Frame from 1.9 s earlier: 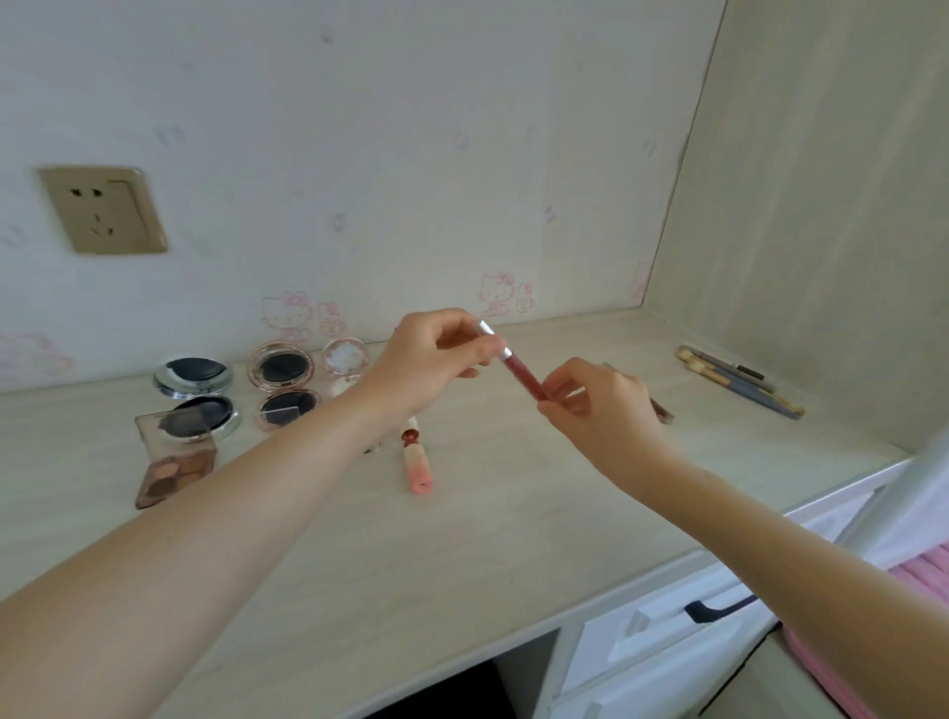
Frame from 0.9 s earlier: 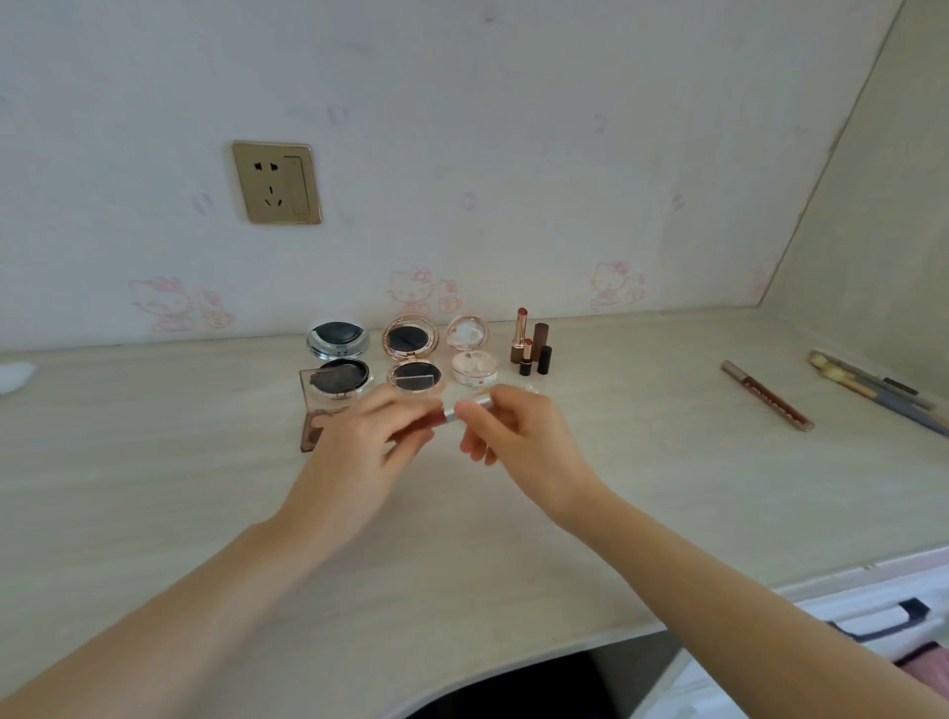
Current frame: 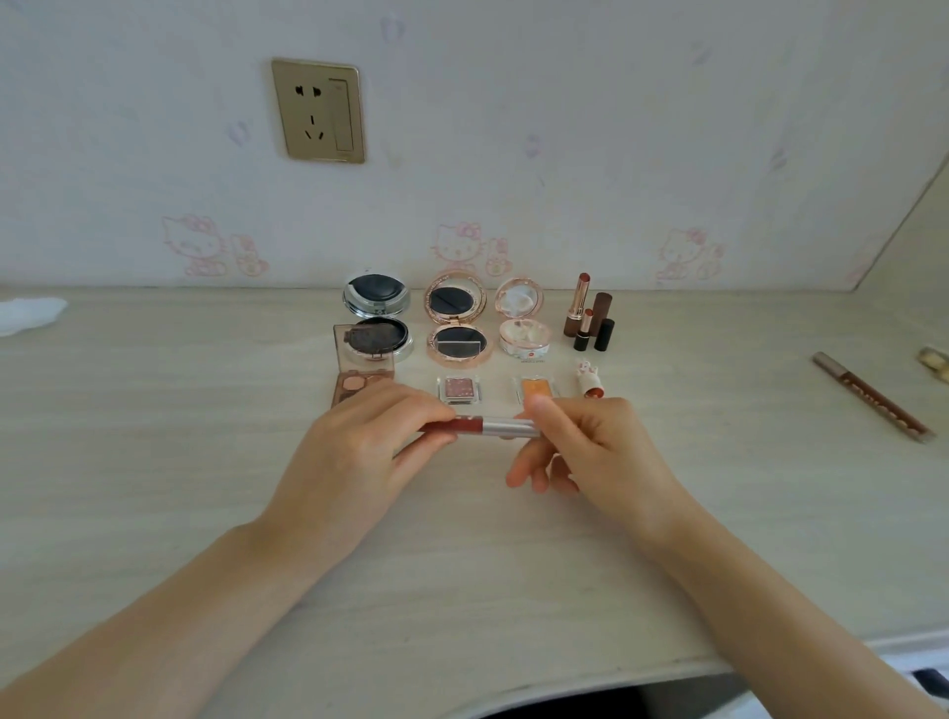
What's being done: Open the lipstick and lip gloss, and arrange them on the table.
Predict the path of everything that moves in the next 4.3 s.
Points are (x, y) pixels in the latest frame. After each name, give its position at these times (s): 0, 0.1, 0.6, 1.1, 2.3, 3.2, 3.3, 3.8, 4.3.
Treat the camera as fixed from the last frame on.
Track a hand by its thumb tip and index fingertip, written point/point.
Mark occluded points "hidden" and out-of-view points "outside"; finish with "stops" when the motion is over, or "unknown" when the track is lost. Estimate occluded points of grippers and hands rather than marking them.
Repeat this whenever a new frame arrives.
red lip gloss with silver cap: (463, 426) (464, 422) (468, 427) (468, 426) (470, 416) (581, 413) (605, 409) (649, 422) (633, 426)
left hand: (451, 431)/(446, 416) (451, 432)/(447, 415) (452, 436)/(447, 417) (453, 436)/(447, 419) (456, 433)/(450, 411) (587, 498)/(590, 471) (632, 519)/(631, 470) (712, 528)/(709, 484) (705, 520)/(686, 484)
right hand: (520, 401)/(514, 445) (520, 415)/(505, 426) (516, 430)/(506, 411) (512, 426)/(505, 406) (558, 392)/(541, 386) (629, 323)/(628, 330) (642, 318)/(640, 325) (652, 341)/(645, 346) (629, 363)/(622, 358)

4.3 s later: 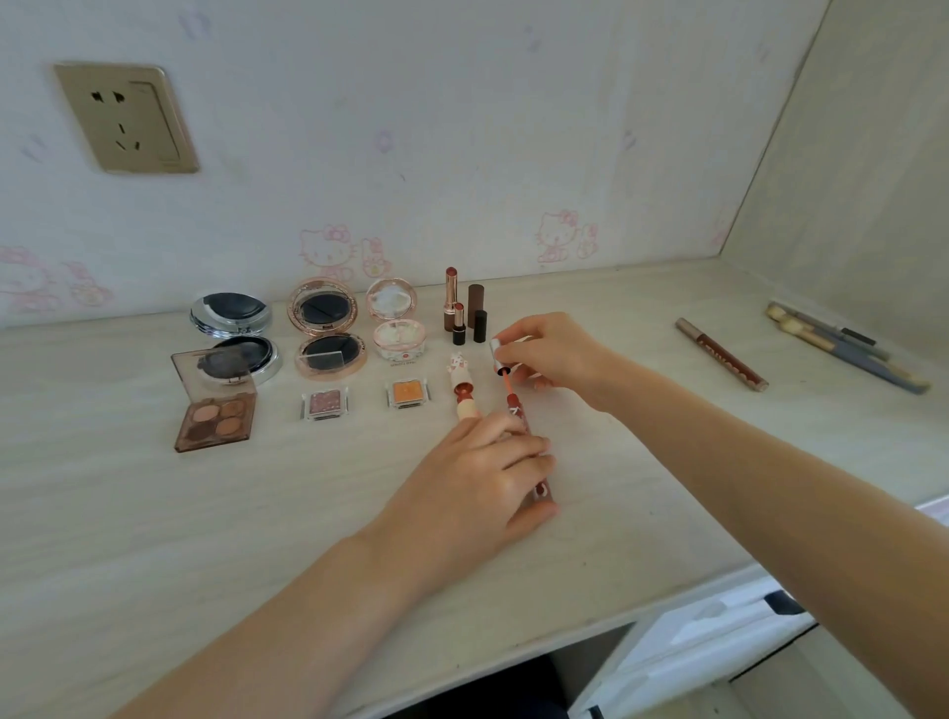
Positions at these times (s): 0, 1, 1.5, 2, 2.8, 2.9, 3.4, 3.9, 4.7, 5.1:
red lip gloss with silver cap: (517, 412) (502, 406) (486, 392) (494, 425) stops
brown lettered lip gloss with rose-gold cap: (721, 354) (721, 354) (721, 354) (721, 354) (713, 352) (713, 352) (712, 358) (650, 348) (427, 327) (345, 373)
left hand: (555, 500)/(542, 467) (538, 473)/(535, 441) (539, 467)/(536, 437) (631, 392)/(636, 380) (672, 325)/(690, 324) (671, 327)/(683, 326) (671, 333)/(673, 333) (613, 295)/(616, 302) (435, 321)/(442, 309) (364, 388)/(370, 367)
right hand: (495, 353)/(492, 349) (473, 354)/(479, 340) (549, 353)/(541, 345) (695, 379)/(679, 368) (738, 361)/(739, 359) (741, 361)/(735, 364) (747, 367)/(735, 366) (684, 390)/(668, 363) (445, 391)/(449, 384) (417, 364)/(411, 363)

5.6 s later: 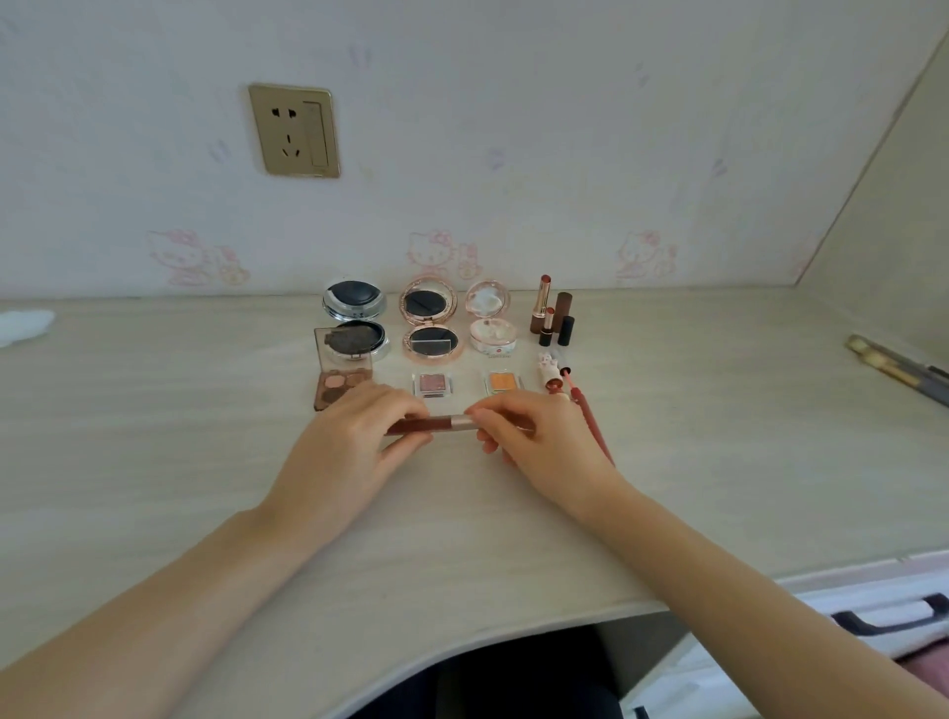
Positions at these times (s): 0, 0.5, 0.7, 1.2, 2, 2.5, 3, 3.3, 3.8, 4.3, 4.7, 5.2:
brown lettered lip gloss with rose-gold cap: (437, 424) (438, 431) (440, 431) (436, 430) (445, 435) (445, 431) (447, 411) (481, 409) (610, 408) (659, 414) (617, 404) (596, 398)
left hand: (426, 438)/(424, 416) (428, 439)/(433, 423) (430, 444)/(432, 426) (427, 443)/(427, 423) (432, 446)/(433, 427) (428, 445)/(429, 425) (423, 428)/(428, 403) (457, 437)/(464, 423) (628, 515)/(630, 445) (687, 511)/(681, 457) (678, 483)/(653, 451) (659, 468)/(634, 439)
right hand: (476, 409)/(465, 420) (481, 421)/(470, 411) (472, 446)/(468, 406) (480, 436)/(483, 409) (474, 425)/(468, 431) (483, 417)/(479, 420) (526, 376)/(521, 379) (554, 351)/(545, 349) (637, 322)/(626, 323) (651, 341)/(648, 348) (599, 352)/(597, 358) (573, 344)/(573, 353)

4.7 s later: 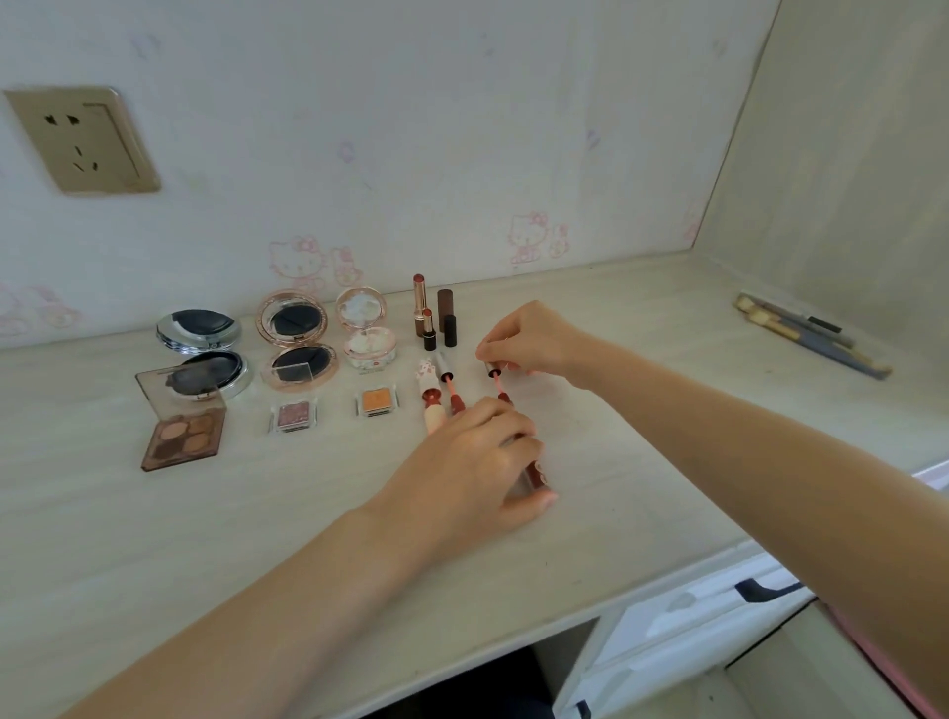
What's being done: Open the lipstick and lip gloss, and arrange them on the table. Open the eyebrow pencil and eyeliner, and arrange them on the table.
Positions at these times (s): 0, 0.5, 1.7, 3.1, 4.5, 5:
brown lettered lip gloss with rose-gold cap: (507, 403) (487, 397) (475, 387) (486, 436) stops
grey eyebrow pencil: (801, 322) (801, 322) (801, 322) (815, 313) (785, 290) (690, 307)
grey eyebrow pencil cap: hidden hidden hidden hidden (831, 304) (725, 345)
left hand: (553, 490)/(532, 456) (535, 475)/(514, 444) (523, 434)/(525, 420) (779, 294)/(773, 299) (726, 287)/(732, 285) (642, 280)/(642, 276)
right hand: (479, 352)/(479, 358) (455, 345)/(459, 354) (536, 370)/(526, 348) (852, 316)/(845, 305) (839, 305)/(835, 302) (729, 365)/(734, 349)

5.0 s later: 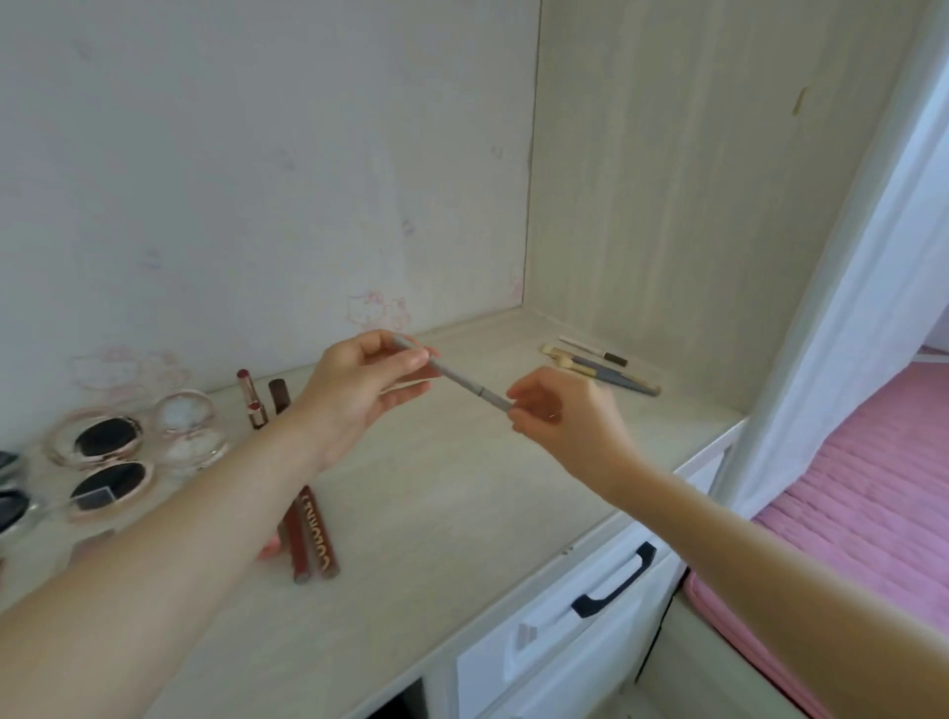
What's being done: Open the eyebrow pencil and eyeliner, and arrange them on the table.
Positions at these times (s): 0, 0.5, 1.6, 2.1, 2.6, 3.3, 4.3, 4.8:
grey eyebrow pencil: (457, 378) (232, 437) outside outside (8, 654) (173, 575) (290, 522) (330, 503)
grey eyebrow pencil cap: (500, 402) (301, 486) (127, 620) (137, 614) (175, 569) (260, 488) (370, 460) (381, 470)
left hand: (423, 358)/(421, 355) (260, 396)/(279, 383) (89, 644)/(63, 655) (89, 662)/(70, 647) (29, 665)/(59, 625) (203, 528)/(188, 504) (345, 468)/(343, 474) (351, 532)/(343, 503)
right hand: (511, 416)/(509, 403) (321, 491)/(313, 493) (139, 612)/(133, 587) (154, 604)/(145, 585) (189, 573)/(171, 555) (260, 501)/(255, 480) (372, 466)/(359, 446) (372, 481)/(366, 453)

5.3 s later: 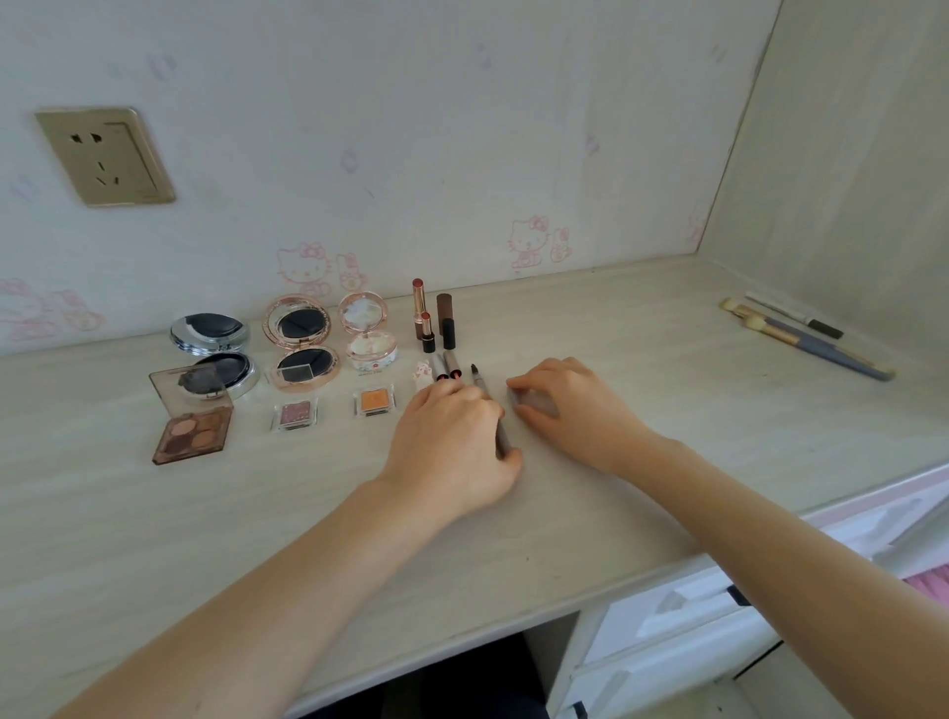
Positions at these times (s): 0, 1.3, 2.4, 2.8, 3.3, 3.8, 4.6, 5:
grey eyebrow pencil: (497, 424) (480, 379) stops
grey eyebrow pencil cap: (515, 397) (492, 388) stops
white eyeliner with dark cap: (796, 317) (796, 317) (794, 319) (799, 294) (745, 289) (604, 344) (344, 441) (323, 455)
left hand: (519, 441)/(502, 409) (676, 356)/(665, 353) (766, 302)/(784, 299) (761, 279)/(777, 282) (719, 277)/(731, 280) (587, 352)/(591, 345) (334, 458)/(333, 438) (308, 469)/(307, 454)
right hand: (521, 402)/(510, 387) (759, 366)/(747, 345) (843, 330)/(826, 330) (844, 303)/(835, 300) (792, 297)/(783, 288) (653, 345)/(639, 342) (389, 435)/(381, 430) (370, 448)/(374, 438)

